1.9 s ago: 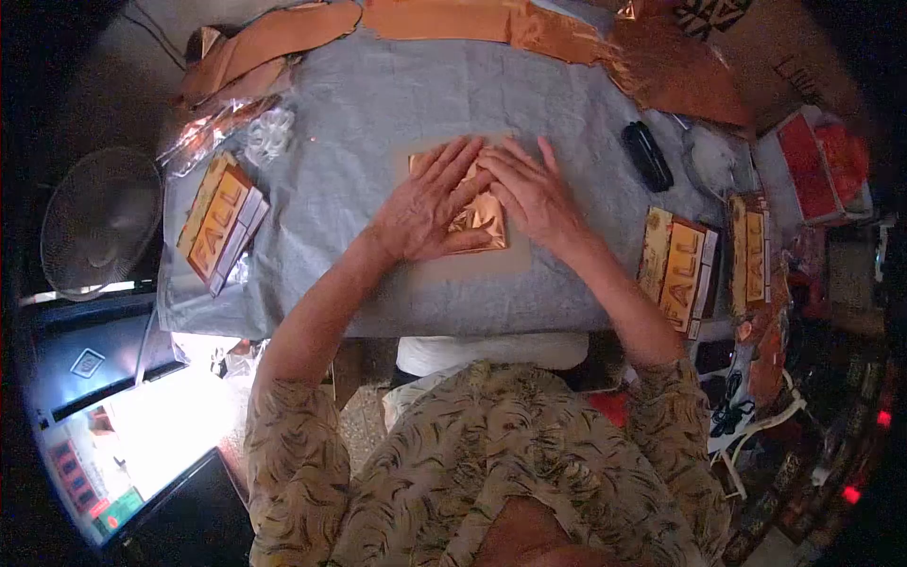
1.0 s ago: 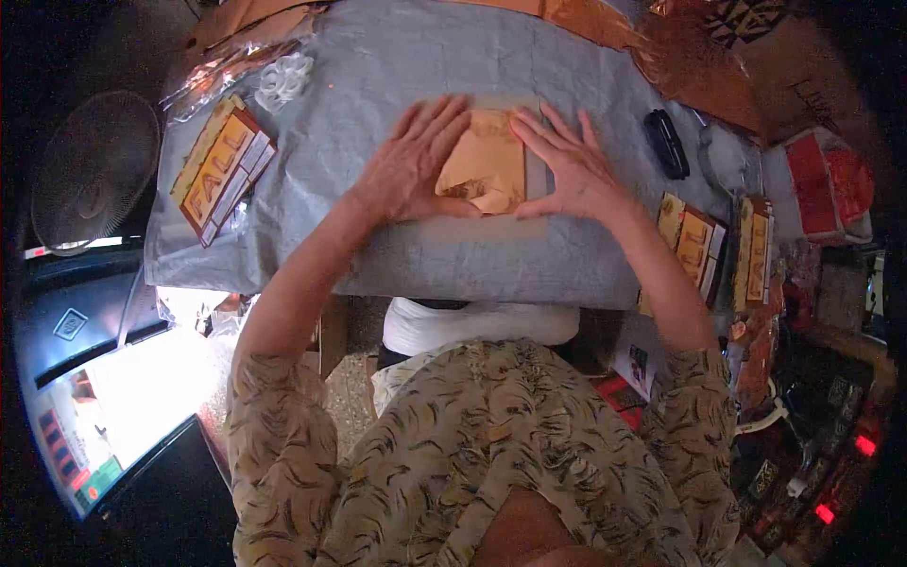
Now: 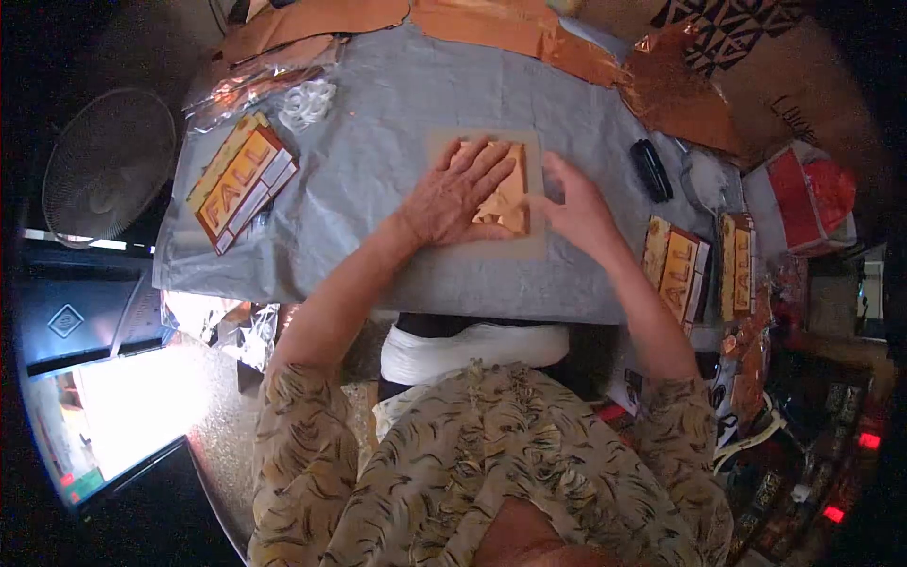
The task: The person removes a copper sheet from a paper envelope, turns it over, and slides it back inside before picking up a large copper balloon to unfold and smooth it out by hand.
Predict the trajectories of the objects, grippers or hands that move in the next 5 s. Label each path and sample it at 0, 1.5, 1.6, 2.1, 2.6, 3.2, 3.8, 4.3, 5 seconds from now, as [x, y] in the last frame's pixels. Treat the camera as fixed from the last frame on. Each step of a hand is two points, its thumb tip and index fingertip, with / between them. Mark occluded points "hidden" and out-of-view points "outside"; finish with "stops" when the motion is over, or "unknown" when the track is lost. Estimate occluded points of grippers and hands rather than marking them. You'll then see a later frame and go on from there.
folded copper foil on cardboard backing: [490, 193] [540, 228] [552, 252] [573, 306] [587, 294] [578, 280] [516, 263] [509, 212] [494, 212]
left hand: [506, 235]/[510, 159] [480, 235]/[476, 242] [485, 249]/[483, 258] [679, 156]/[672, 150] [707, 184]/[703, 181] [653, 210]/[655, 201] [344, 272]/[351, 258] [234, 234]/[221, 201] [189, 228]/[185, 207]
right hand: [528, 199]/[543, 155] [572, 240]/[557, 232] [588, 263]/[578, 261] [609, 321]/[603, 318] [622, 311]/[616, 310] [618, 295]/[606, 287] [554, 284]/[549, 271] [541, 232]/[539, 221] [528, 229]/[527, 216]

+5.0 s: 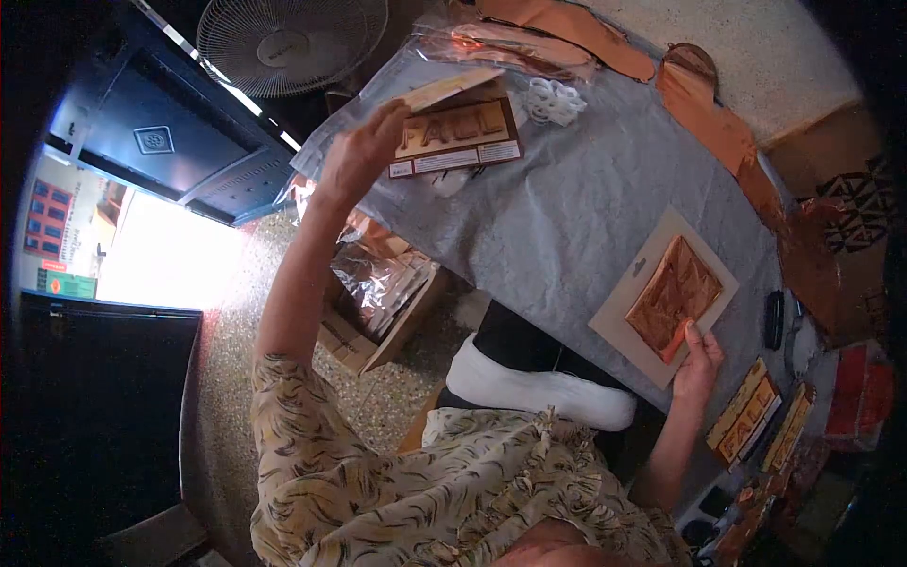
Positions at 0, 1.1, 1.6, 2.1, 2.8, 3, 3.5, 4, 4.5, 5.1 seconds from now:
folded copper foil on cardboard backing: [672, 296] [669, 296] [670, 296] [669, 298] [669, 297] [668, 297] [677, 316] [705, 349] [706, 363] [686, 353]
stack of FALL printed cards: [452, 120] [455, 108] [433, 15] [456, 102] stops
clear plastic bag with warning text: hidden hidden [425, 131] [425, 131] [429, 169] [426, 176] [424, 145] [647, 244] [686, 282] [665, 274]
left hand: [394, 134]/[403, 112] [484, 137]/[486, 127] [419, 46]/[440, 15] [433, 136]/[444, 113] [392, 198]/[404, 181] [387, 183]/[395, 173] [380, 103]/[382, 103] [627, 163]/[621, 152] [654, 298]/[645, 278] [634, 321]/[641, 295]
right hand: [693, 326]/[690, 313] [693, 324]/[687, 316] [692, 327]/[687, 318] [694, 327]/[688, 318] [692, 327]/[686, 320] [689, 326]/[684, 319] [699, 345]/[693, 337] [719, 381]/[717, 370] [723, 387]/[718, 376] [708, 373]/[703, 366]

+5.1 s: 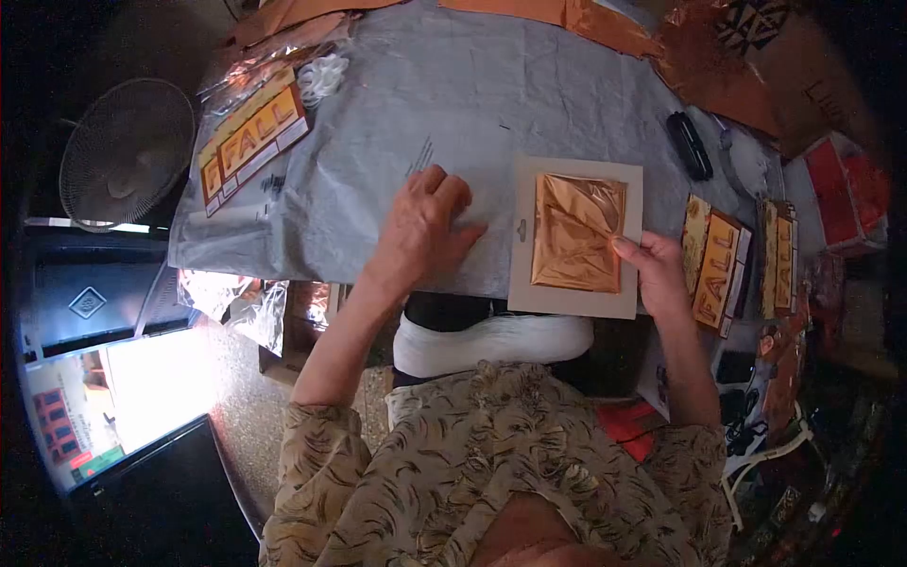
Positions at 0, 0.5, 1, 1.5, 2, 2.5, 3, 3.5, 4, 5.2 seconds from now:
folded copper foil on cardboard backing: [578, 234] [574, 235] [561, 238] [572, 213] [568, 214] [558, 210] [567, 210] [574, 207] [581, 217] [578, 208]
clear plastic bag with warning text: [432, 173] [436, 180] [418, 190] [444, 201] [440, 202] [437, 191] [440, 191] [438, 183] [441, 186] [445, 188]
thin translucent straw: [582, 223] [577, 221] hidden hidden hidden hidden [565, 190] [571, 183] [567, 195] [559, 180]
left hand: [476, 233]/[461, 203] [488, 215]/[464, 203] [472, 211]/[462, 203] [498, 224]/[490, 215] [496, 222]/[480, 217] [495, 219]/[484, 213] [503, 225]/[488, 220] [491, 213]/[478, 213] [495, 220]/[500, 208] [485, 274]/[480, 270]
right hand: [617, 244]/[610, 238] [615, 241]/[606, 237] [602, 250]/[597, 242] [611, 228]/[605, 222] [607, 225]/[603, 223] [596, 221]/[593, 215] [604, 221]/[600, 214] [615, 220]/[609, 212] stops

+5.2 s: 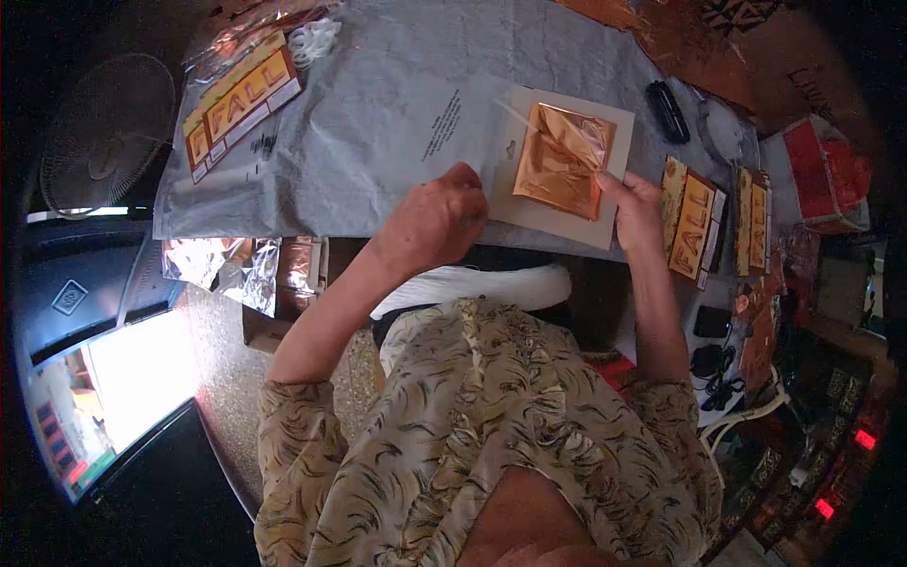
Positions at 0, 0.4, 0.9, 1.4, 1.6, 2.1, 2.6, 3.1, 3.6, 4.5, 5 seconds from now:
folded copper foil on cardboard backing: [563, 162] [563, 161] [566, 168] [568, 164] [567, 163] [564, 164] [566, 156] [559, 151] [564, 152] [561, 146] [554, 143]
clear plastic bag with warning text: [451, 133] [449, 130] [449, 128] [451, 126] [450, 123] [450, 120] [455, 106] [454, 104] [455, 103] [452, 108] [449, 107]
thin translucent straw: [546, 136] [545, 135] [545, 139] [545, 135] [544, 134] [543, 133] [549, 124] [548, 124] [543, 126] [542, 125] [530, 122]
left hand: [481, 217]/[476, 214] [462, 214]/[472, 209] [464, 218]/[473, 206] [463, 218]/[472, 209] [460, 223]/[471, 211] [456, 228]/[476, 206] [462, 193]/[470, 177] [480, 173]/[477, 162] [486, 172]/[479, 154] [482, 163]/[469, 156] [472, 159]/[464, 155]
right hand: [601, 176]/[593, 172] [599, 174]/[594, 168] [602, 186]/[595, 181] [603, 182]/[598, 175] [603, 181]/[597, 174] [599, 181]/[594, 176] [598, 173]/[595, 167] [593, 172]/[590, 163] [598, 173]/[595, 167] [597, 166]/[591, 165] [587, 162]/[583, 159]

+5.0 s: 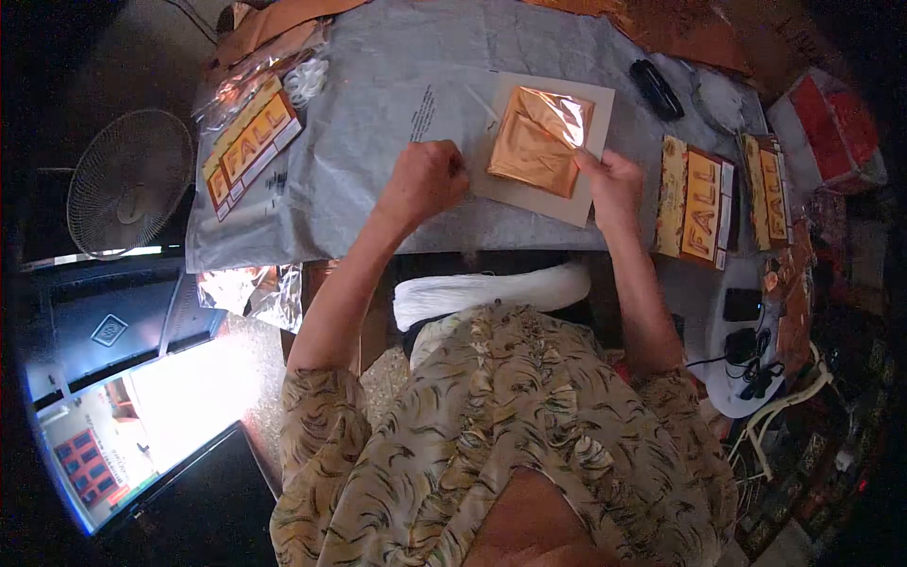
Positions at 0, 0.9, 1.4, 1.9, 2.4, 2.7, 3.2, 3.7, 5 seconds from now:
folded copper foil on cardboard backing: [541, 142] [532, 143] [524, 142] stops
clear plastic bag with warning text: [431, 125] [425, 134] [418, 130] [415, 130] [408, 130] [409, 126] [413, 122] [416, 123] [410, 137]
left hand: [460, 170]/[453, 167] [466, 188]/[456, 186] [461, 188]/[453, 185] [445, 135]/[459, 119] [457, 122]/[458, 108] [462, 115]/[452, 91] [471, 104]/[466, 76] [472, 90]/[462, 76] [457, 176]/[450, 174]
right hand: [576, 155]/[574, 153] [568, 154]/[566, 152] [559, 153]/[556, 151] [558, 153]/[558, 155] [558, 153]/[556, 152] stops

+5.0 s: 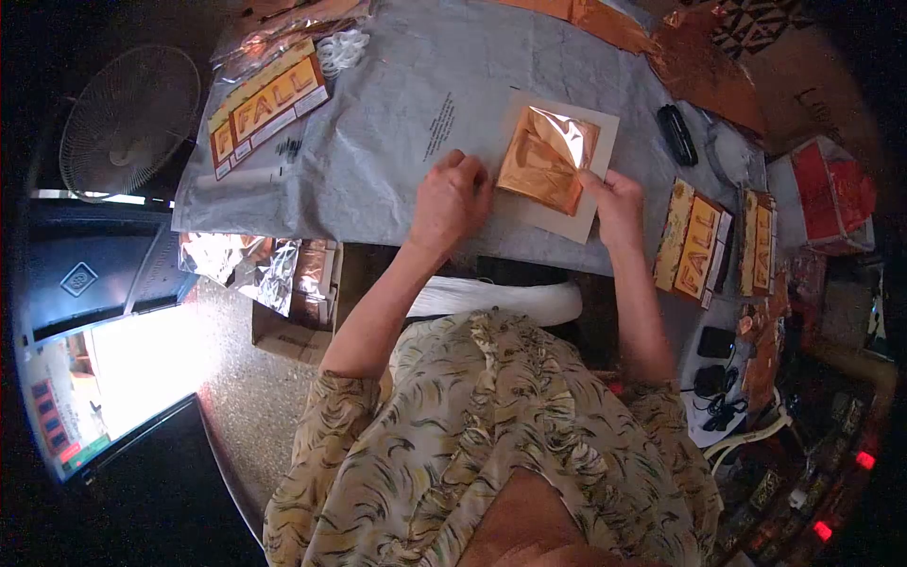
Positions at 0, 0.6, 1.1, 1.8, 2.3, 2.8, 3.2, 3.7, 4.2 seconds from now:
folded copper foil on cardboard backing: [547, 162] [539, 156] [536, 155] [521, 152] [518, 153] [514, 154] [501, 155] stops
clear plastic bag with warning text: [448, 132] [441, 133] [437, 135] [426, 139] [420, 142] [413, 149] [406, 153] [406, 154] [417, 150]
left hand: [487, 181]/[480, 177] [485, 183]/[475, 180] [484, 185]/[475, 182] [479, 188]/[468, 187] [473, 192]/[462, 191] [450, 147]/[436, 96] [448, 147]/[433, 97] [464, 152]/[466, 104] [508, 161]/[520, 116]
right hand: [581, 173]/[578, 171] [574, 168]/[570, 166] [573, 163]/[569, 165] [558, 157]/[556, 158] [553, 158]/[552, 158] [550, 156]/[550, 162] [536, 156]/[536, 161] stops

